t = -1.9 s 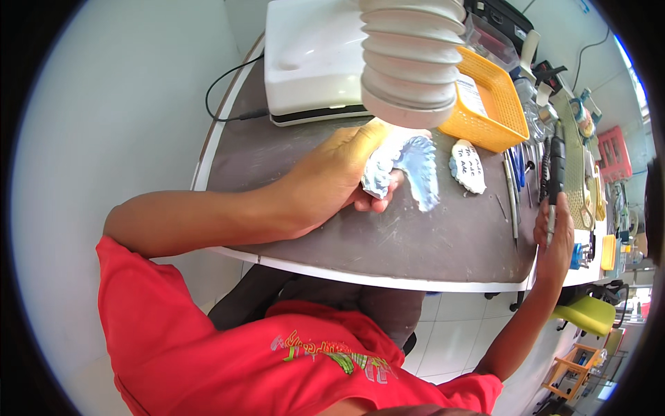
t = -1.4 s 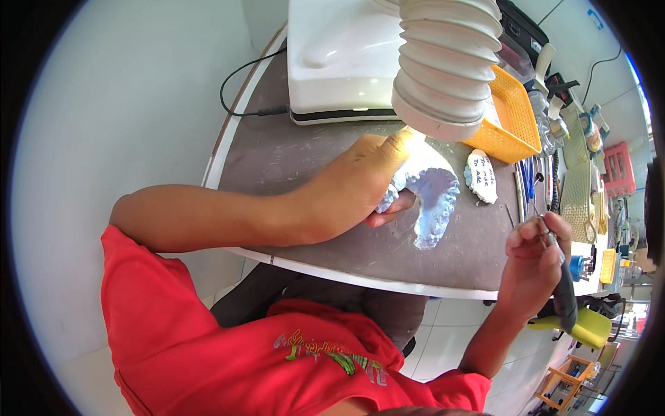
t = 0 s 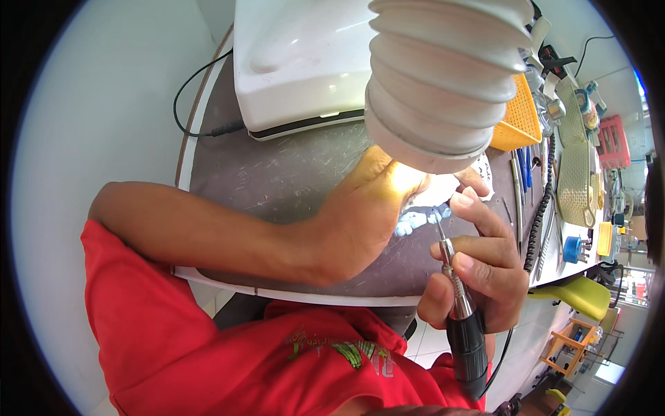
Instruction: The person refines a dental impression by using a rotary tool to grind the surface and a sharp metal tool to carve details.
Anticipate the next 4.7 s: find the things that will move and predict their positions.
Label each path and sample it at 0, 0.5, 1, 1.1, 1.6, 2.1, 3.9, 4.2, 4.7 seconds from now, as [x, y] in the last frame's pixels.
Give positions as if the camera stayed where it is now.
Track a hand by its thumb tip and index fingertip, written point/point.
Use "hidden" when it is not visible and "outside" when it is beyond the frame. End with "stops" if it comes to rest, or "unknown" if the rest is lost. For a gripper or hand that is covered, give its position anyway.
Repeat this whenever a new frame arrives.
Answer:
black and silver rotary handpiece: [462, 315] [455, 316] [452, 317] [453, 317] [452, 319] [451, 320] [451, 321] [448, 320] [445, 319]
left hand: [433, 177]/[466, 177] [431, 173]/[439, 193] [430, 167]/[451, 181] [429, 167]/[450, 181] [431, 169]/[450, 184] [432, 174]/[455, 184] stops
right hand: [417, 268]/[457, 255] [410, 268]/[452, 253] [407, 271]/[446, 255] [405, 270]/[445, 255] [405, 270]/[445, 258] [406, 268]/[443, 255] [407, 271]/[443, 257] [405, 270]/[439, 259] [402, 272]/[437, 255]

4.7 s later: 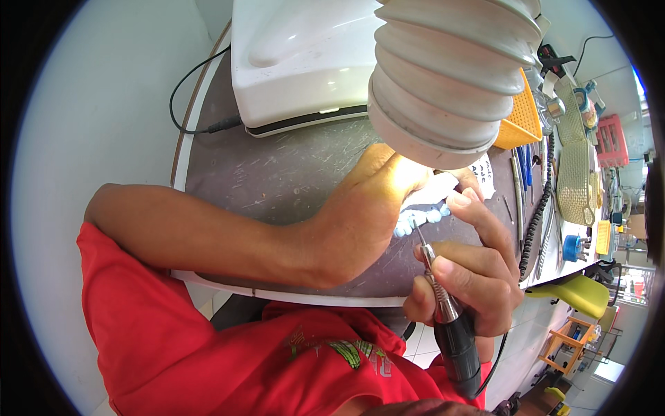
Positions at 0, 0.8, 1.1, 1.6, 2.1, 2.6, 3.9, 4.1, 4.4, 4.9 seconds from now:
left hand: [435, 174]/[455, 185] [436, 177]/[457, 189] [442, 175]/[462, 186] [437, 171]/[455, 188] [436, 168]/[456, 186] [437, 171]/[474, 191] [440, 172]/[460, 183] [445, 176]/[464, 183] [443, 175]/[458, 184] [436, 165]/[451, 184]
right hand: [405, 270]/[441, 253] [420, 283]/[444, 255] [418, 279]/[450, 259] [408, 268]/[442, 255] [416, 279]/[444, 255] [408, 275]/[444, 258] [403, 274]/[440, 255] [404, 274]/[442, 256] [403, 276]/[440, 255] [411, 264]/[447, 252]

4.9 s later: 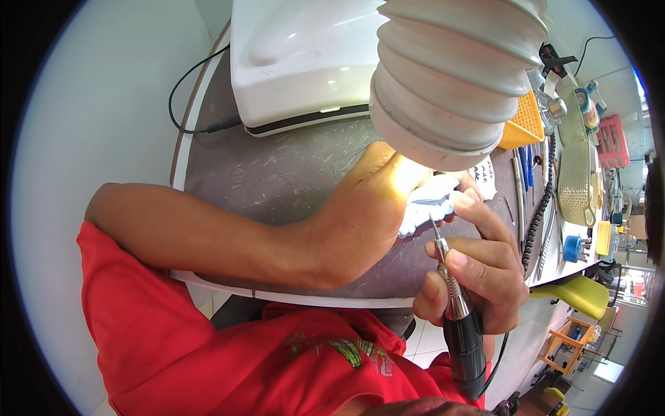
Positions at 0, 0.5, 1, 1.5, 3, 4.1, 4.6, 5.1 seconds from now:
blue dental arch cast: [428, 204] [428, 206] [431, 206] [423, 191] [415, 185] stops
black and silver rotary handpiece: [460, 315] [457, 318] [463, 320] [502, 283] [481, 270] [478, 274] stops
left hand: [437, 166]/[452, 185] [438, 172]/[457, 189] [437, 173]/[466, 189] [432, 166]/[462, 146] [441, 168]/[456, 158] [437, 169]/[456, 160] [425, 184]/[449, 160] [425, 181]/[448, 152]
right hand: [412, 267]/[448, 254] [421, 281]/[448, 254] [429, 290]/[458, 256] [454, 256]/[486, 213] [429, 229]/[463, 206] [425, 234]/[459, 213] stops

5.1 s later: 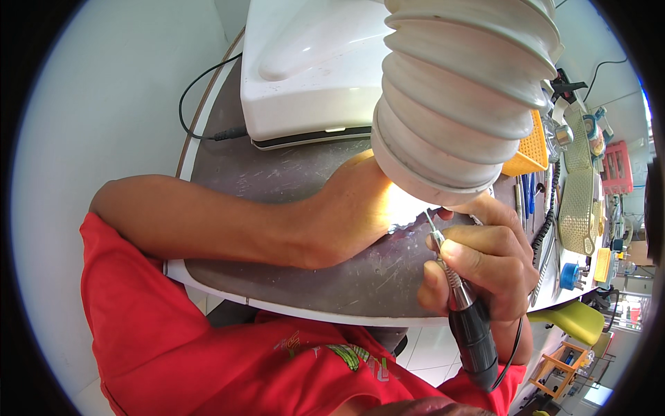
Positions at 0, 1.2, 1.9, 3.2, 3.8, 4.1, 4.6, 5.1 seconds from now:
left hand: [424, 207]/[450, 179] [424, 229]/[453, 194] [421, 192]/[448, 182] [418, 230]/[452, 188] [417, 215]/[441, 190] [413, 210]/[437, 190] [435, 203]/[456, 187] [432, 202]/[453, 186]

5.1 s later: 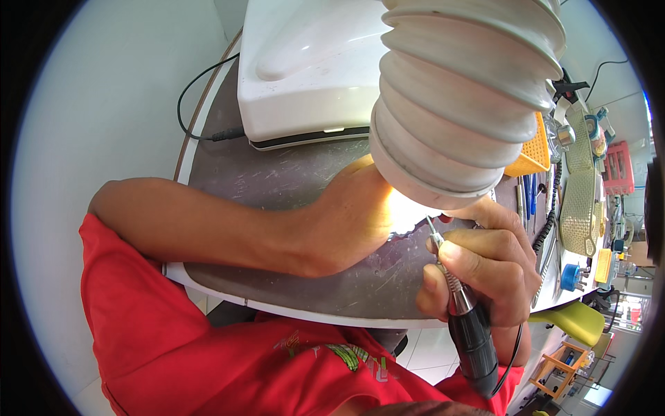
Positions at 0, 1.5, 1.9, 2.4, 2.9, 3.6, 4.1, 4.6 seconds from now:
left hand: [432, 203]/[453, 186] [429, 210]/[457, 180] [423, 229]/[450, 199] [420, 230]/[448, 200] [432, 210]/[446, 199] [410, 212]/[435, 188] [421, 197]/[436, 187] [419, 194]/[440, 186]

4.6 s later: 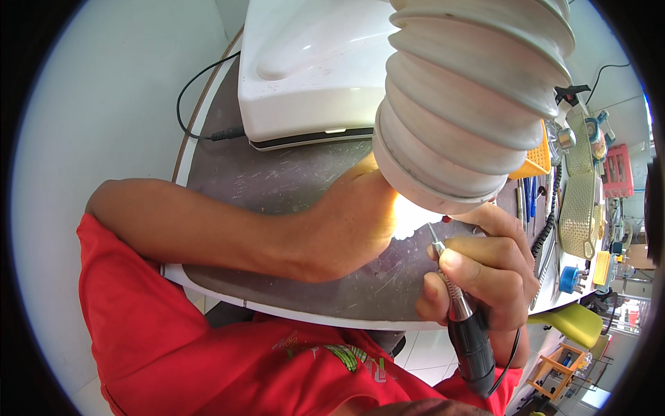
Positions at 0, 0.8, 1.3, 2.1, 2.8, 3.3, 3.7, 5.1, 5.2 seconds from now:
blue dental arch cast: [415, 218] [406, 215] [404, 216] [423, 226] [411, 230] [407, 230] [403, 229] [412, 229] [405, 229]
black and silver rotary handpiece: [465, 317] [462, 310] [459, 310] [510, 305] [501, 316] [477, 325] [470, 323] stops
left hand: [420, 196]/[441, 188] [406, 207]/[432, 182] [412, 199]/[431, 178] [420, 176]/[458, 170] [433, 160]/[463, 190] [426, 180]/[440, 213] [424, 170]/[440, 209] [436, 176]/[444, 217] [431, 176]/[442, 216]
right hand: [417, 268]/[449, 254] [417, 262]/[449, 243] [413, 263]/[446, 243] [456, 267]/[493, 243] [441, 281]/[480, 254] [424, 280]/[453, 265] [417, 278]/[448, 264] stops

